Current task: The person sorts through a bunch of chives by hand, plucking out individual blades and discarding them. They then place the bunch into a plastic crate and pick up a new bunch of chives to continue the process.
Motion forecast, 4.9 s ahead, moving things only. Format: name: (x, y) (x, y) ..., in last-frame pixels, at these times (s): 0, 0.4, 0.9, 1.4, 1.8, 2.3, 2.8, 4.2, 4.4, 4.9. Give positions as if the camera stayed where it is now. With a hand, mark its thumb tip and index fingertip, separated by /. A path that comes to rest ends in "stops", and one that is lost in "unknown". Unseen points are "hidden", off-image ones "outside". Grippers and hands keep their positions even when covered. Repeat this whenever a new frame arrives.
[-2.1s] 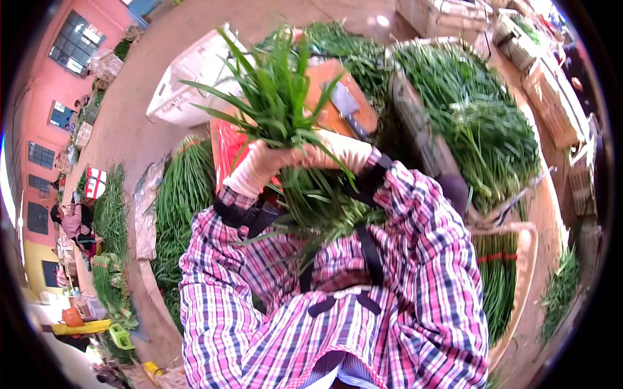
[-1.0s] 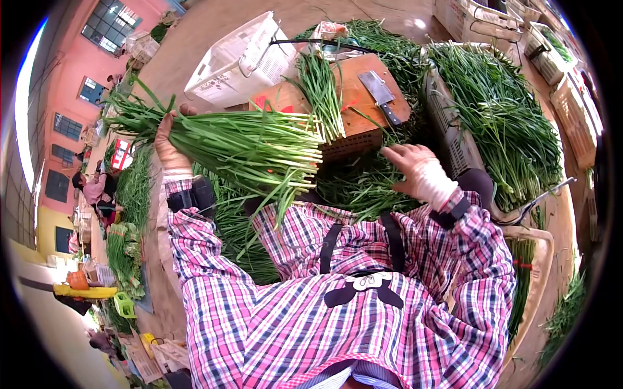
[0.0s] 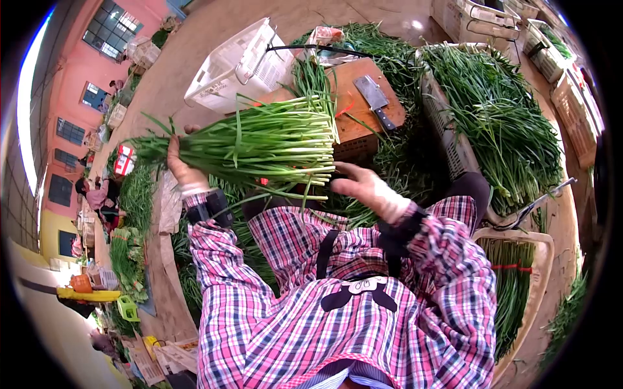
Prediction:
bunch of green chives: (248, 146) (242, 144) (269, 131) (262, 134) (260, 141) (267, 150) (273, 160) (267, 152) (290, 154) (280, 156)
left hand: (173, 136)/(186, 129) (171, 166)/(181, 150) (193, 116)/(211, 107) (184, 122)/(202, 107) (180, 126)/(192, 117) (188, 132)/(198, 126) (202, 125)/(212, 121) (192, 105)/(197, 111) (221, 114)/(230, 117) (235, 130)/(245, 131)
right hand: (331, 188)/(333, 166) (336, 216)/(327, 206) (333, 146)/(330, 132) (371, 213)/(370, 214) (356, 167)/(342, 164) (331, 175)/(316, 159) (364, 208)/(349, 196) (366, 215)/(374, 214) (368, 220)/(376, 220) (393, 200)/(397, 198)

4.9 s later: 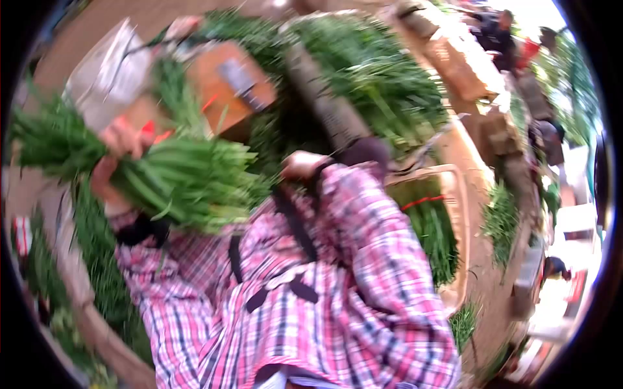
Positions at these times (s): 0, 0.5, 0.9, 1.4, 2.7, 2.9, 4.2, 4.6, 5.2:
bunch of green chives: (161, 177) (161, 182) (208, 162) (238, 144) (170, 159) (167, 161) (155, 195) (165, 197) (154, 200)
left hand: (103, 164)/(115, 160) (113, 169)/(119, 169) (152, 135)/(161, 132) (230, 130)/(231, 130) (187, 184)/(190, 181) (190, 194)/(195, 185) (111, 198)/(120, 202) (94, 201)/(101, 203) (80, 209)/(89, 215)
right hand: (284, 179)/(287, 176) (297, 195)/(300, 192) (283, 193)/(281, 187) (295, 97)/(296, 95) (280, 133)/(277, 109) (192, 152)/(188, 140) (242, 147)/(230, 133) (262, 162)/(251, 154) (275, 162)/(272, 153)

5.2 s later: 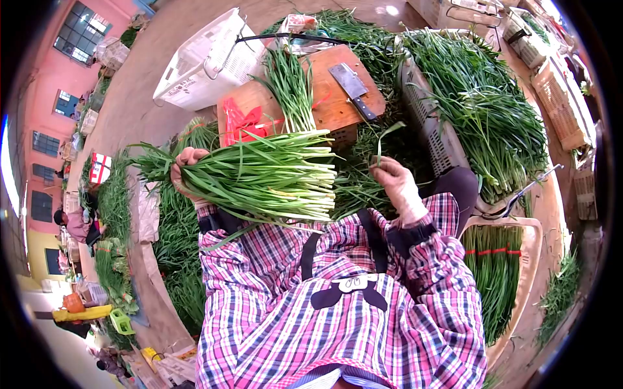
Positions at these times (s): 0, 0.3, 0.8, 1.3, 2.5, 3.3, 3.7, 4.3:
bunch of green chives: (248, 177) (256, 176) (249, 179) (242, 173) (252, 155) (247, 164) (255, 172) (265, 169)
left hand: (173, 164)/(180, 172) (178, 160)/(188, 168) (187, 154)/(192, 164) (169, 164)/(180, 168) (172, 162)/(181, 156) (176, 180)/(184, 169) (184, 182)/(193, 171) (192, 176)/(205, 163)
right hand: (373, 173)/(372, 163) (343, 195)/(339, 164) (338, 171)/(337, 165) (335, 202)/(332, 190) (341, 179)/(339, 169) (365, 182)/(362, 165) (378, 144)/(361, 151) (326, 164)/(314, 172)

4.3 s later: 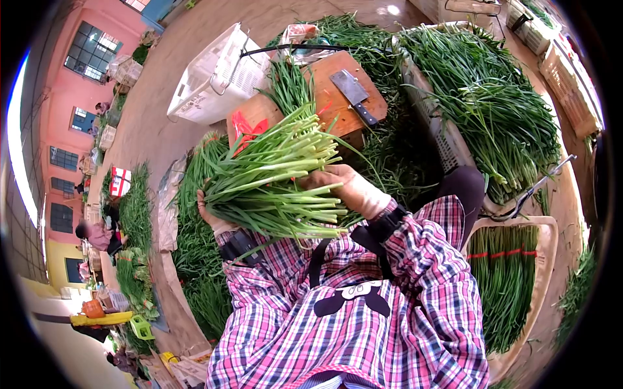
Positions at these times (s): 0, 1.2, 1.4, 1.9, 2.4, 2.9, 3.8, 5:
bunch of green chives: (268, 180) (260, 185) (263, 186) (260, 184) (232, 156) (237, 137) (230, 134) (240, 117)
few yellow-tipped chive blades: hidden (386, 168) (407, 175) hidden hidden hidden hidden hidden
left hand: (199, 190)/(210, 178) (200, 204)/(212, 189) (199, 202)/(211, 188) (190, 200)/(202, 185) (154, 173)/(167, 161) (155, 161)/(169, 143) (146, 140)/(157, 127) (155, 130)/(166, 118)
right hand: (314, 175)/(306, 182) (402, 156)/(400, 189) (449, 172)/(439, 197) (354, 216)/(342, 180) (357, 213)/(362, 212) (302, 199)/(291, 198) (342, 199)/(339, 210) (344, 215)/(345, 212)

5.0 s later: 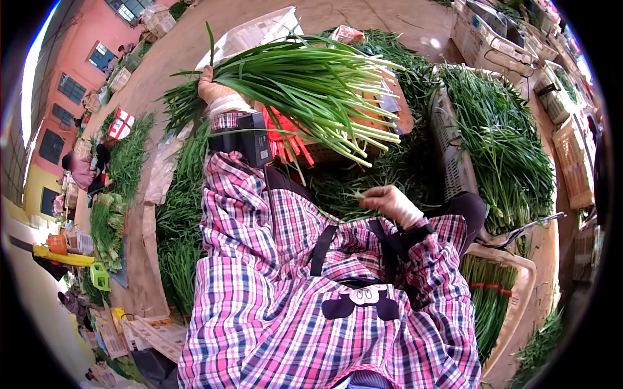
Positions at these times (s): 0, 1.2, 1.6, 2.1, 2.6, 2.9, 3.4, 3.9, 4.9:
bunch of green chives: (292, 86) (297, 86) (286, 82) (296, 81) (310, 85) (325, 79) (336, 83) (323, 109) (278, 124)
left hand: (204, 67)/(219, 60) (203, 62)/(221, 53) (195, 58)/(212, 51) (204, 48)/(220, 44) (224, 51)/(239, 48) (231, 56)/(240, 55) (238, 50)/(257, 47) (230, 57)/(253, 52) (210, 99)/(221, 104)
right hand: (363, 205)/(363, 204) (390, 186)/(379, 190) (365, 197)/(368, 172) (342, 152)/(346, 145) (367, 190)/(361, 179) (339, 181)/(352, 156) (365, 173)/(365, 162) (391, 137)/(380, 134) (381, 190)/(379, 191)

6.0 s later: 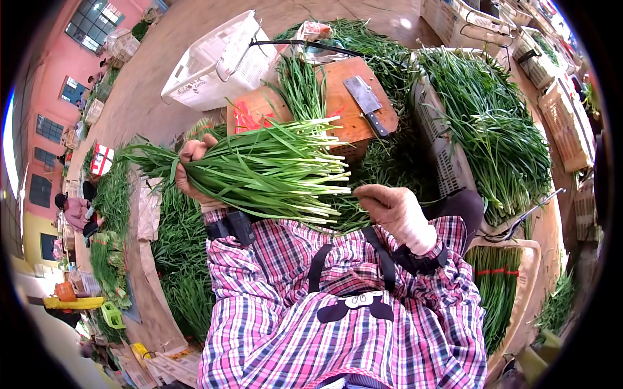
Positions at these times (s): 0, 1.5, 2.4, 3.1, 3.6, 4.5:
bunch of green chives: (255, 170) (262, 184) (270, 181) (272, 177) (265, 179) (249, 179)
left hand: (177, 164)/(187, 162) (178, 173)/(186, 172) (184, 171)/(187, 168) (184, 159)/(203, 164) (182, 151)/(200, 141) (172, 163)/(183, 163)
right hand: (365, 204)/(360, 192) (377, 185)/(369, 176) (319, 191)/(306, 181) (335, 186)/(324, 176) (368, 169)/(354, 161) (388, 198)/(388, 174)

